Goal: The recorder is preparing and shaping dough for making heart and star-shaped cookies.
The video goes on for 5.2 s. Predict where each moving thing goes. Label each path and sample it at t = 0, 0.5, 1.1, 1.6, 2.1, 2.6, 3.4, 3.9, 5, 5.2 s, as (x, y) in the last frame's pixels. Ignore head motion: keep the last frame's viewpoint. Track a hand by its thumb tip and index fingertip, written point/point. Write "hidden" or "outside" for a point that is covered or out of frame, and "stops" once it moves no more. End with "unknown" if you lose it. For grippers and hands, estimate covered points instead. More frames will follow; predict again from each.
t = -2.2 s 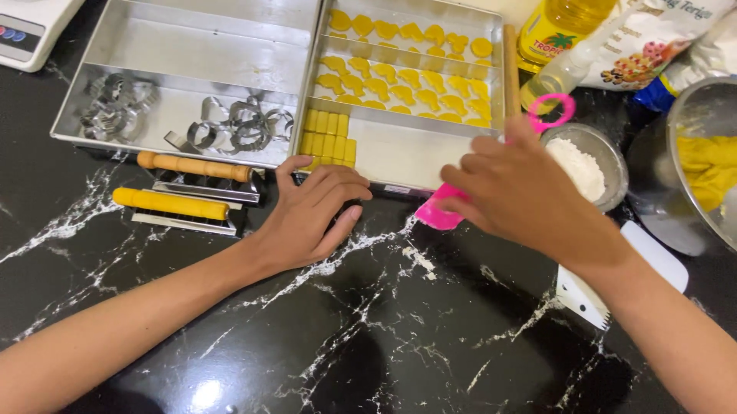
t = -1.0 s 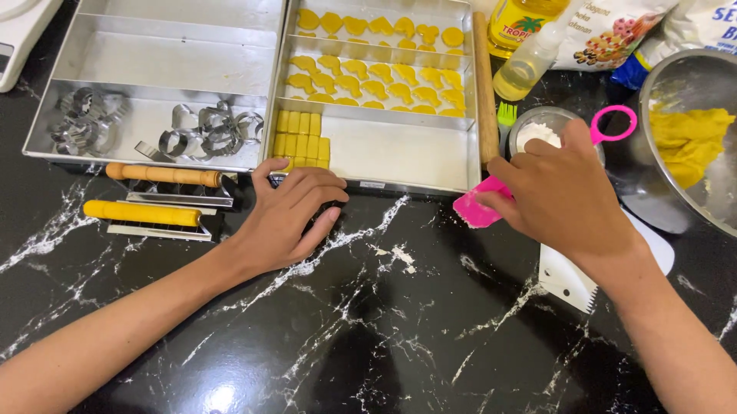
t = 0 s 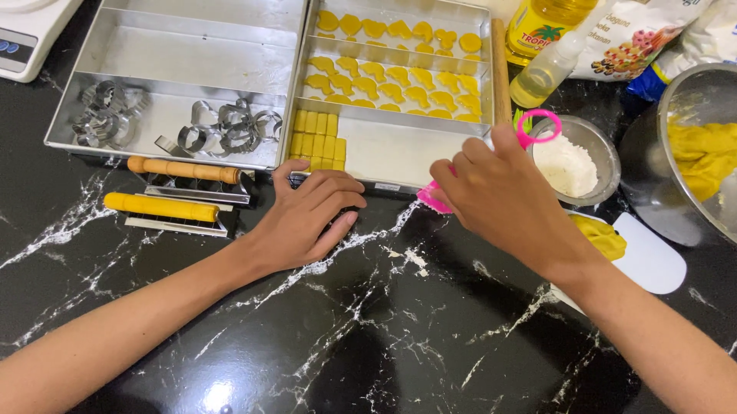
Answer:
pink plastic spatula: (484, 168) (450, 160) (523, 168) (466, 195) (447, 192) (545, 253) (498, 272) (485, 262) (503, 252) (512, 250)
left hand: (353, 216)/(357, 207) (353, 218)/(357, 208) (352, 214)/(358, 202) (351, 217)/(358, 203) (355, 222)/(359, 212) (359, 240)/(367, 228) (363, 255)/(372, 241) (369, 260)/(377, 229) (372, 269)/(362, 228) (371, 268)/(360, 225)
right hand: (446, 182)/(464, 181) (421, 198)/(438, 172) (469, 193)/(499, 177) (425, 225)/(445, 198) (410, 225)/(426, 194) (482, 254)/(516, 248) (436, 253)/(477, 263) (425, 250)/(461, 255) (463, 261)/(471, 218) (510, 272)/(460, 216)

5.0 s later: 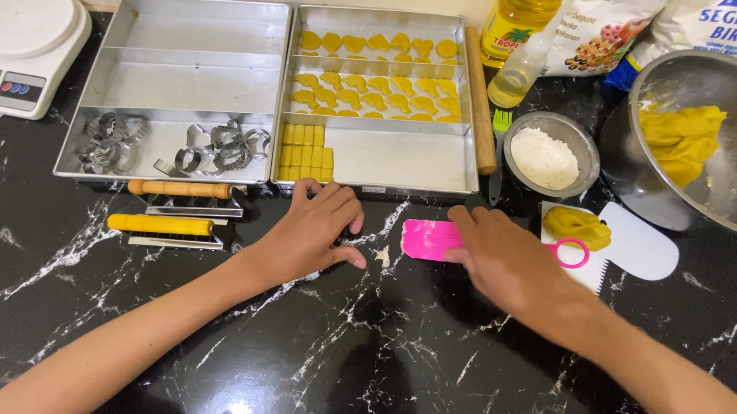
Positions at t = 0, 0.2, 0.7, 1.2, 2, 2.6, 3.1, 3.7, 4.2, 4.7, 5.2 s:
pink plastic spatula: (489, 245) (497, 242) (486, 245) (486, 253) (467, 260) (472, 272) (463, 273) (459, 251) (458, 246) (445, 234) (437, 228)
left hand: (364, 270)/(352, 231) (363, 269)/(350, 229) (362, 266)/(345, 230) (361, 264)/(346, 230) (381, 270)/(367, 236) (372, 285)/(354, 252) (381, 276)/(361, 248) (370, 261)/(348, 231) (355, 255)/(332, 223) (358, 251)/(334, 217) (367, 252)/(356, 186)
right hand: (452, 257)/(456, 215) (497, 265)/(445, 214) (495, 261)/(442, 232) (486, 278)/(439, 244) (461, 286)/(420, 253) (467, 298)/(423, 261) (460, 302)/(419, 267) (453, 278)/(415, 246) (454, 272)/(416, 241) (443, 262)/(401, 235) (438, 257)/(393, 232)

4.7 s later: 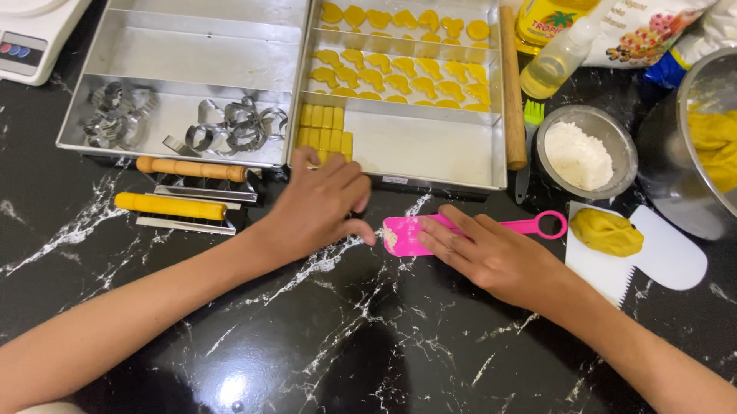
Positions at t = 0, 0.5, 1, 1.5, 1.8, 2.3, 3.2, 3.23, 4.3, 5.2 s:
pink plastic spatula: (470, 231) (461, 224) (460, 218) (461, 218) (499, 221) (663, 203) (663, 206) (664, 206) (652, 207) (719, 194)
left hand: (377, 243)/(353, 207) (386, 245)/(379, 175) (374, 236)/(374, 155) (379, 237)/(373, 167) (395, 224)/(388, 171) (555, 169)/(562, 128) (547, 151)/(552, 149) (551, 154)/(552, 149) (565, 162)/(564, 155) (537, 182)/(544, 176)
right hand: (464, 260)/(422, 229) (460, 254)/(414, 226) (458, 247)/(413, 219) (456, 248)/(412, 221) (495, 250)/(453, 217) (641, 225)/(628, 162) (639, 211)/(649, 148) (639, 210)/(649, 148) (624, 220)/(644, 141) (675, 210)/(659, 191)

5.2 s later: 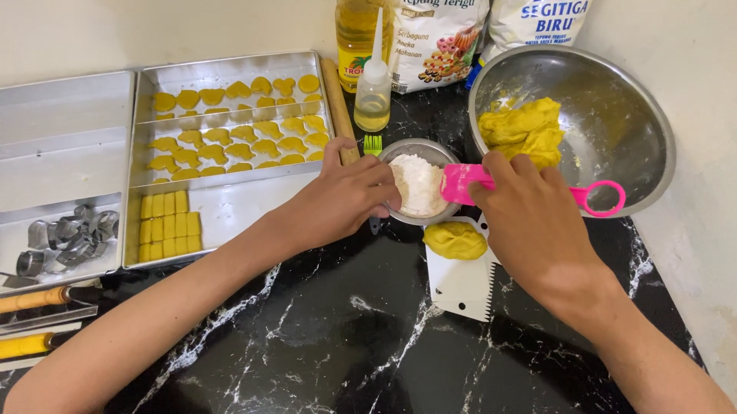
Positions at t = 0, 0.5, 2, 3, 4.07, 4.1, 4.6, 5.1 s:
pink plastic spatula: (527, 191) (515, 190) (489, 234) (511, 231) (542, 218) (545, 218) (550, 213) (535, 200)
small steel bowl of flour: (419, 182) (421, 186) (420, 168) (420, 169) (417, 169) (417, 169) (406, 170) (408, 182)
left hand: (386, 213)/(390, 206) (391, 223)/(398, 198) (388, 195)/(385, 184) (380, 194)/(379, 184) (379, 195)/(376, 182) (379, 194)/(376, 181) (392, 215)/(384, 198) (379, 223)/(380, 197)
right hand: (500, 213)/(486, 197) (491, 204)/(471, 184) (480, 259)/(447, 211) (499, 249)/(453, 212) (539, 251)/(486, 211) (542, 252)/(487, 209) (547, 246)/(489, 199) (519, 206)/(520, 198)

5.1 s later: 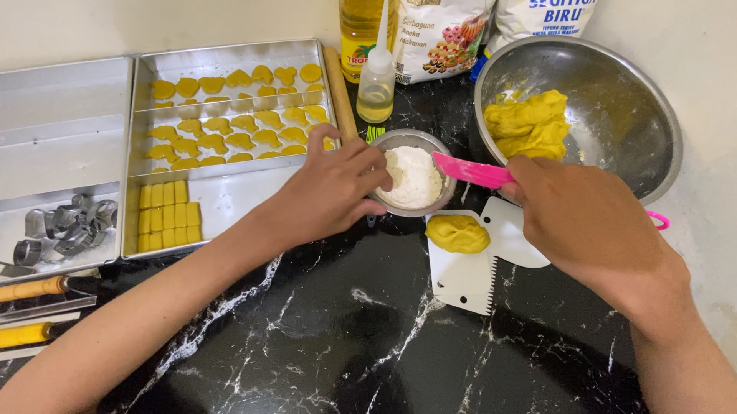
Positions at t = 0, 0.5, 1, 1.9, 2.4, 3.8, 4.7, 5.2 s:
pink plastic spatula: (541, 191) (515, 210) (534, 214) (500, 215) (477, 230) (532, 226) (528, 179) (487, 160)
left hand: (382, 215)/(383, 189) (388, 215)/(379, 201) (385, 207)/(378, 200) (380, 207)/(378, 179) (377, 196)/(375, 184) (389, 211)/(384, 199) (390, 229)/(388, 207) (366, 211)/(374, 206)
right hand: (525, 197)/(526, 189) (464, 203)/(508, 224) (480, 207)/(536, 232) (473, 217)/(463, 204) (475, 246)/(432, 207) (542, 248)/(476, 205) (502, 173)/(510, 163) (478, 173)/(458, 152)

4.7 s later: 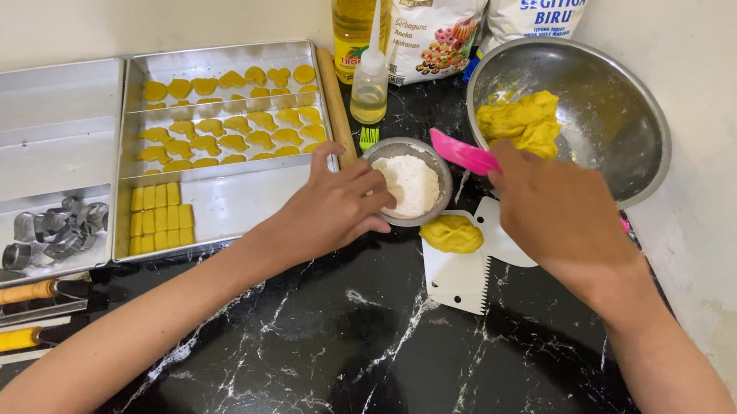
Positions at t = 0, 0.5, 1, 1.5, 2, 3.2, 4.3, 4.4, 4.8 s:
pink plastic spatula: (524, 182) (483, 162) (492, 168) (518, 182) (515, 203) (470, 186) (491, 196) (495, 194) (480, 191)
left hand: (386, 231)/(385, 209) (362, 213)/(371, 208) (367, 218)/(370, 208) (376, 222)/(375, 210) (395, 234)/(389, 219) (372, 218)/(381, 201) (376, 214)/(381, 205) (388, 228)/(389, 215) (371, 218)/(381, 200)
right hand: (498, 175)/(506, 165) (474, 175)/(454, 155) (481, 182)/(462, 156) (500, 197)/(477, 173) (498, 213)/(486, 183) (469, 211)/(445, 168) (470, 218)/(461, 186) (479, 207)/(469, 176) (465, 210)/(447, 174)

